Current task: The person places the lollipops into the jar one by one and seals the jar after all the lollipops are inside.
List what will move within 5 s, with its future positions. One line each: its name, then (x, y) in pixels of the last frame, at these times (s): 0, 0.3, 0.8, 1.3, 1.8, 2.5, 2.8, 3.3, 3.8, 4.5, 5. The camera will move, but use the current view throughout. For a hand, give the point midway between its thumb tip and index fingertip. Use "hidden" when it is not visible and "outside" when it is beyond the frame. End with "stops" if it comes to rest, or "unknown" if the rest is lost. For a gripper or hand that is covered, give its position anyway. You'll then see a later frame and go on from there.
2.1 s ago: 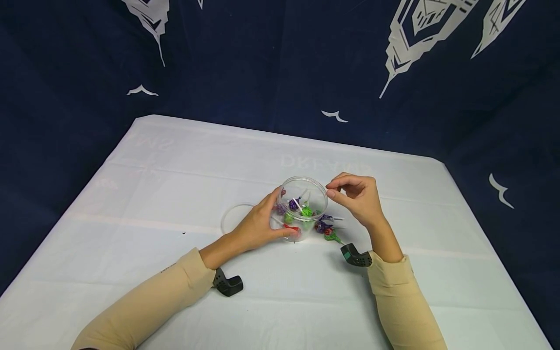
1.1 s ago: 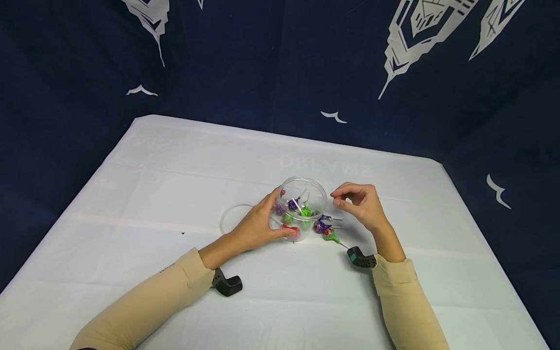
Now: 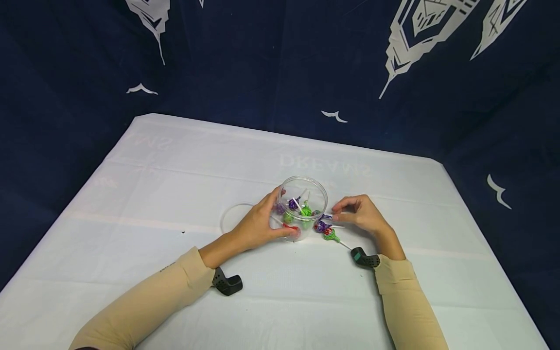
purple lollipop: (326, 220) (326, 220) (325, 220) (325, 221) (325, 220) (323, 213) (324, 211) (327, 207) (330, 202) (333, 194) (335, 188)
right hand: (340, 214) (339, 217) (338, 220) (338, 220) (339, 220) (341, 217) (342, 216) (346, 212) (348, 208) (351, 201) (354, 195)

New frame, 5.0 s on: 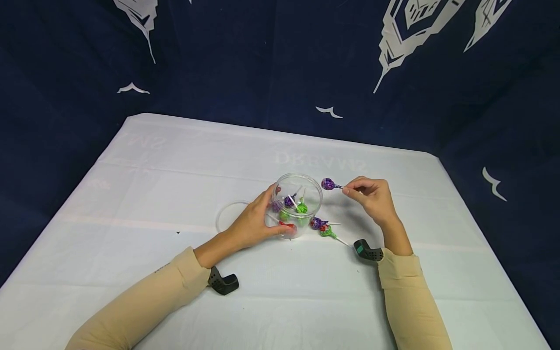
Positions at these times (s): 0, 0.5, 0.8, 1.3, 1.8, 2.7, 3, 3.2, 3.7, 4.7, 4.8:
purple lollipop: (330, 185) (332, 179) (331, 178) (328, 178) (325, 180) (312, 186) (292, 207) stops
right hand: (349, 191) (351, 186) (352, 184) (351, 184) (348, 185) (334, 186) (331, 187) (332, 187) (332, 188) (334, 195) (335, 197)

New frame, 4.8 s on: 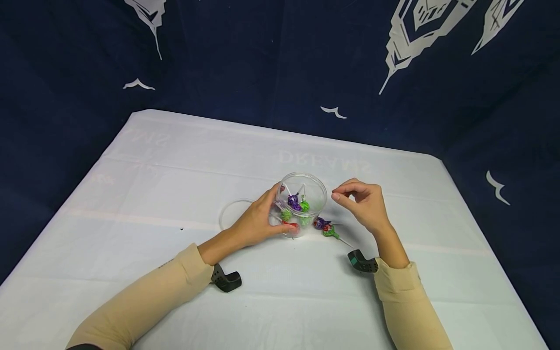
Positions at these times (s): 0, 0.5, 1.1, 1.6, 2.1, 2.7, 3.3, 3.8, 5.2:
green lollipop: (330, 230) (330, 230) (330, 230) (330, 230) (330, 230) (330, 230) (332, 232) (332, 231) (340, 216)
right hand: (339, 197) (342, 205) (346, 215) (348, 223) (346, 236) (346, 244) (348, 243) (348, 241) (357, 227)

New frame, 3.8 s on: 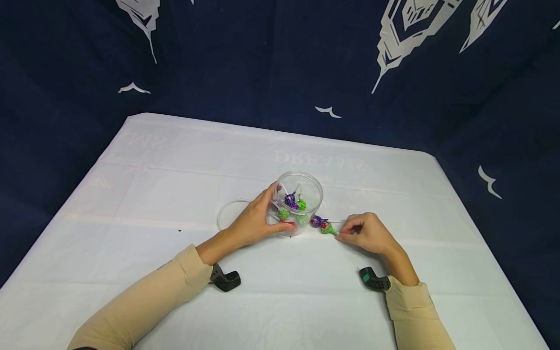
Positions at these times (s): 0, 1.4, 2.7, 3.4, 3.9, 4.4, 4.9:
green lollipop: (328, 228) (336, 214) (344, 197) (339, 188) (332, 184) (325, 183) (318, 181)
right hand: (345, 238) (353, 224) (363, 206) (357, 197) (352, 193) (345, 190) (337, 188)

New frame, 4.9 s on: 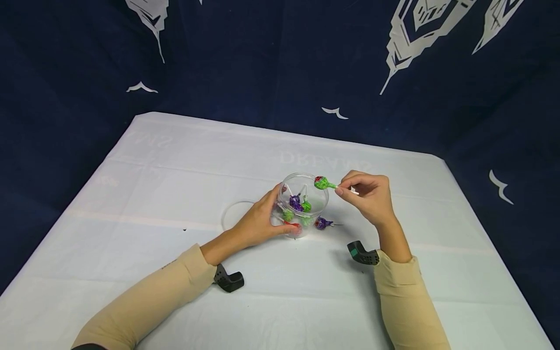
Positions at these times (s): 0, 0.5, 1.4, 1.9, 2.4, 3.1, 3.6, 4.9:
green lollipop: (324, 183) (296, 217) stops
right hand: (344, 191) (337, 189) (339, 193) (341, 200) (339, 207) (339, 218) (339, 224) (341, 223)

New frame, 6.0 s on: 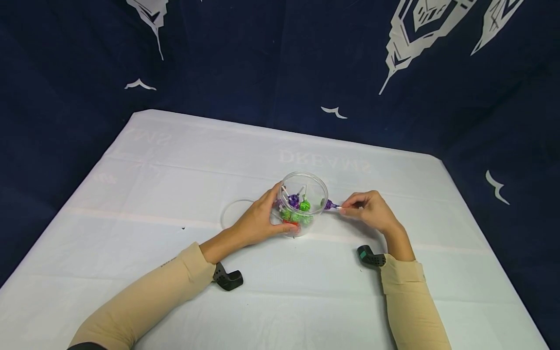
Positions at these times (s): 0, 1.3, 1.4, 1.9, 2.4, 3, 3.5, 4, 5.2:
purple lollipop: (328, 205) (341, 184) (342, 182) (342, 179) (339, 180) (328, 182) (321, 183) (314, 188) (302, 208)
right hand: (348, 211) (361, 194) (361, 192) (363, 190) (361, 189) (351, 189) (345, 189) (337, 188) (334, 192)

